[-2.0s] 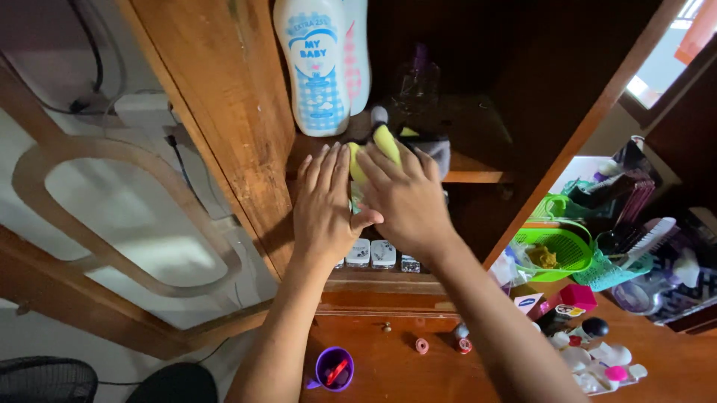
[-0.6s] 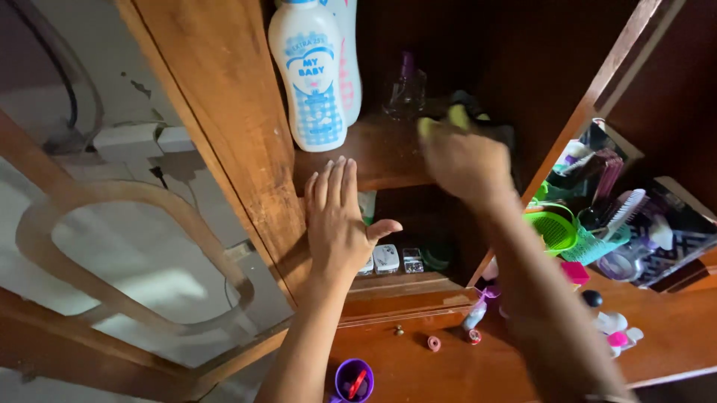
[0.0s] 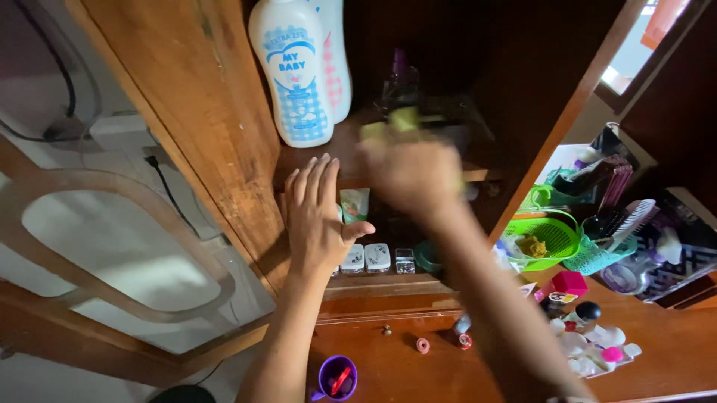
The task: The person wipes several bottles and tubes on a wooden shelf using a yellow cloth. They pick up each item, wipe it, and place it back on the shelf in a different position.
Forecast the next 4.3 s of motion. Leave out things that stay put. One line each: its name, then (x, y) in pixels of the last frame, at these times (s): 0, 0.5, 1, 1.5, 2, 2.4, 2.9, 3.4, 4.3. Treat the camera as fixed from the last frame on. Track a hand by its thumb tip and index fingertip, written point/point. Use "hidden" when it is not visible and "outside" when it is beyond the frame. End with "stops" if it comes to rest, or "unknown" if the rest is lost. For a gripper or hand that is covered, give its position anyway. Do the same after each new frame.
yellow cloth with grey backing: (409, 129) (444, 132) (420, 132) (446, 156) (556, 90) (479, 238) (468, 261) (454, 133) (409, 165)
left hand: (383, 239)/(337, 163) (377, 242)/(335, 166) (385, 262)/(320, 188) (386, 226)/(333, 165) (390, 203)/(335, 160) (381, 189)/(335, 156) (383, 183)/(333, 156) (383, 201)/(338, 158) (378, 229)/(319, 167)
right hand: (372, 154)/(392, 168) (397, 140)/(418, 165) (384, 147)/(402, 152) (422, 183)/(430, 151) (532, 95)/(615, 54) (462, 239)/(487, 224) (451, 258)/(470, 254) (428, 158)/(452, 117) (419, 162)/(422, 153)

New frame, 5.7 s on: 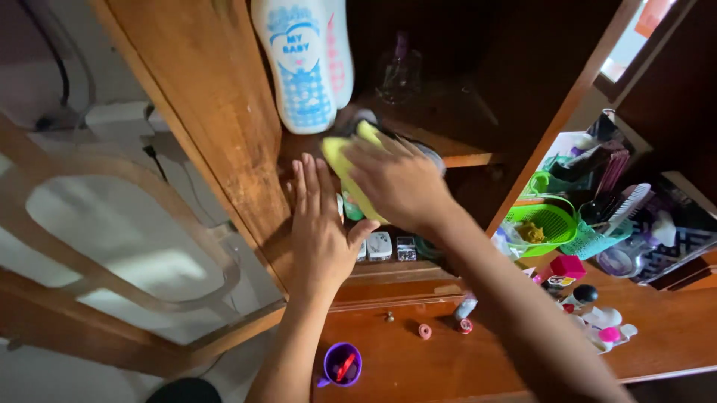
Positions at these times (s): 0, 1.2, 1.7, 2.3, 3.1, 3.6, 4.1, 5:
yellow cloth with grey backing: (364, 162) (418, 112) (376, 135) (401, 242) (415, 145) (419, 145) (416, 147) (469, 168)
left hand: (385, 228)/(323, 164) (383, 206)/(343, 147) (388, 214)/(349, 150) (409, 251)/(367, 191) (398, 275)/(390, 242) (364, 254)/(338, 200) (402, 228)/(340, 152) (394, 215)/(341, 145)
right hand: (352, 177)/(348, 159) (438, 60)/(445, 67) (352, 170)/(359, 141) (417, 233)/(410, 214) (389, 154)/(402, 128) (420, 155)/(422, 141) (404, 148)/(415, 145) (466, 192)/(473, 172)

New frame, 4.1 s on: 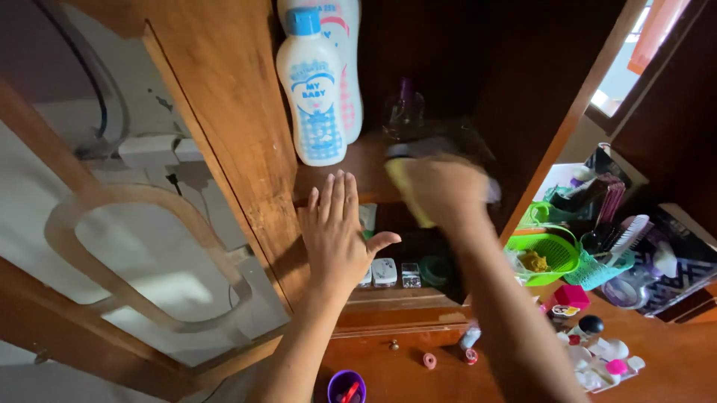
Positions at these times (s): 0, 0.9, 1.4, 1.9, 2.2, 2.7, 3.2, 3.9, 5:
yellow cloth with grey backing: (420, 177) (469, 196) (490, 235) (611, 335) (655, 392) (525, 330) (430, 310) (400, 321) (388, 325)
pink Vaseline tube: (514, 317) (514, 317) (514, 317) (514, 317) (511, 313) (498, 320) (410, 300) (399, 366) hidden
left hand: (407, 248)/(352, 181) (400, 236)/(353, 174) (454, 312)/(426, 258) (521, 328)/(522, 298) (511, 313)/(509, 308) (502, 307)/(500, 303) (417, 337)/(418, 321) (411, 361)/(410, 359) (383, 344)/(400, 353)
right hand: (409, 178)/(420, 175) (467, 217)/(472, 199) (463, 236)/(500, 227) (598, 340)/(606, 328) (655, 391)/(675, 382) (508, 326)/(516, 308) (426, 321)/(434, 294) (400, 331)/(395, 306) (377, 352)/(369, 316)

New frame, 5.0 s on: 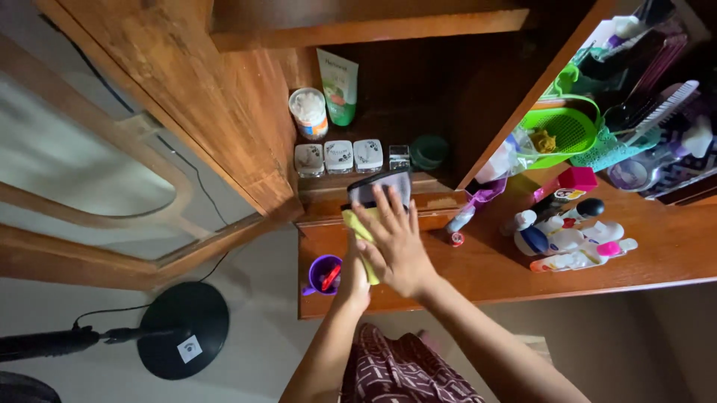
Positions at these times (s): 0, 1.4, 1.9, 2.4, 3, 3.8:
yellow cloth with grey backing: (373, 215) (428, 191) (393, 194) (378, 192) (377, 249) (408, 236)
pink Vaseline tube: hidden (370, 229) (389, 258) (406, 266) (342, 195) (359, 189)
left hand: (367, 232)/(385, 239) (351, 225)/(372, 233) (366, 224)/(392, 232) (399, 223)/(428, 264) (341, 199)/(363, 204) (366, 196)/(361, 192)
right hand: (359, 243)/(352, 206) (428, 164)/(418, 201) (375, 202)/(409, 156) (367, 191)/(375, 185) (365, 260)/(372, 216) (388, 217)/(394, 233)

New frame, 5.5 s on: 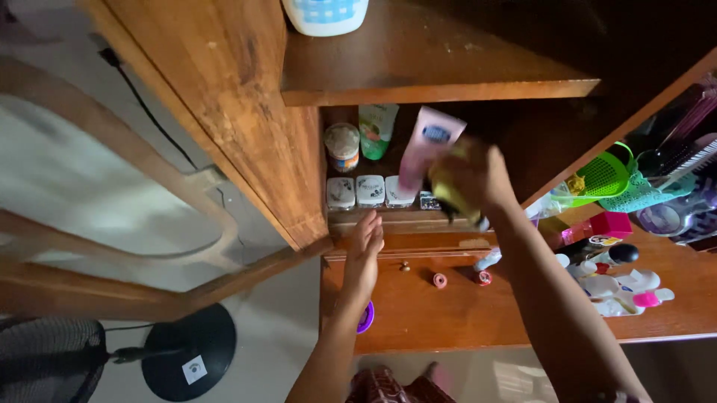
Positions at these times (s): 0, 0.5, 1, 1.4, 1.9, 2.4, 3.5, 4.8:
yellow cloth with grey backing: (457, 188) (416, 159) (416, 166) (532, 273) (673, 376) (564, 311) (385, 256) (413, 252)
pink Vaseline tube: (427, 149) (403, 133) (398, 123) stops
black face mask tube: (588, 246) (588, 246) (588, 246) (588, 246) (582, 240) (602, 242) (388, 313) (409, 289)
left hand: (381, 231)/(375, 214) (360, 234)/(366, 225) (379, 240)/(383, 228) (489, 272)/(497, 259) (574, 241)/(572, 232) (594, 230)/(572, 230) (380, 269)/(394, 267) (400, 255)/(409, 251)
right hand: (432, 168)/(445, 159) (406, 133)/(419, 140) (417, 148)/(424, 144) (527, 264)/(545, 239) (701, 358)/outside (547, 290)/(573, 263) (373, 272)/(367, 239) (390, 239)/(404, 224)

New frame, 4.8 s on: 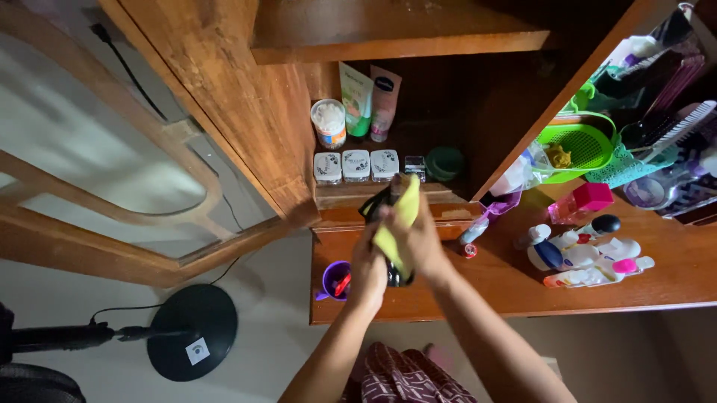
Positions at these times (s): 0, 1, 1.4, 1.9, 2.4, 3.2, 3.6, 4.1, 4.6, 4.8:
yellow cloth with grey backing: (395, 224) (372, 231) (369, 241) (398, 243) (409, 247) (373, 219) (397, 183) (422, 236) (390, 120) (374, 129)
black face mask tube: (392, 260) (375, 180) (372, 187) (379, 187) (371, 198) (367, 184) (395, 252) (383, 224) (362, 105) (346, 115)
left hand: (385, 229)/(394, 225) (373, 213)/(387, 207) (342, 208)/(375, 206) (374, 187)/(372, 178) (388, 196)/(372, 185) (377, 228)/(379, 213) (400, 230)/(406, 230) (389, 220)/(385, 218) (344, 229)/(346, 216) (333, 231)/(339, 221)
right hand: (373, 211)/(388, 198) (367, 243)/(361, 217) (367, 244)/(369, 203) (381, 227)/(388, 210) (401, 199)/(396, 229) (371, 249)/(368, 206) (392, 179)/(394, 189) (399, 212)/(404, 220) (386, 95)/(383, 92) (364, 105)/(367, 101)

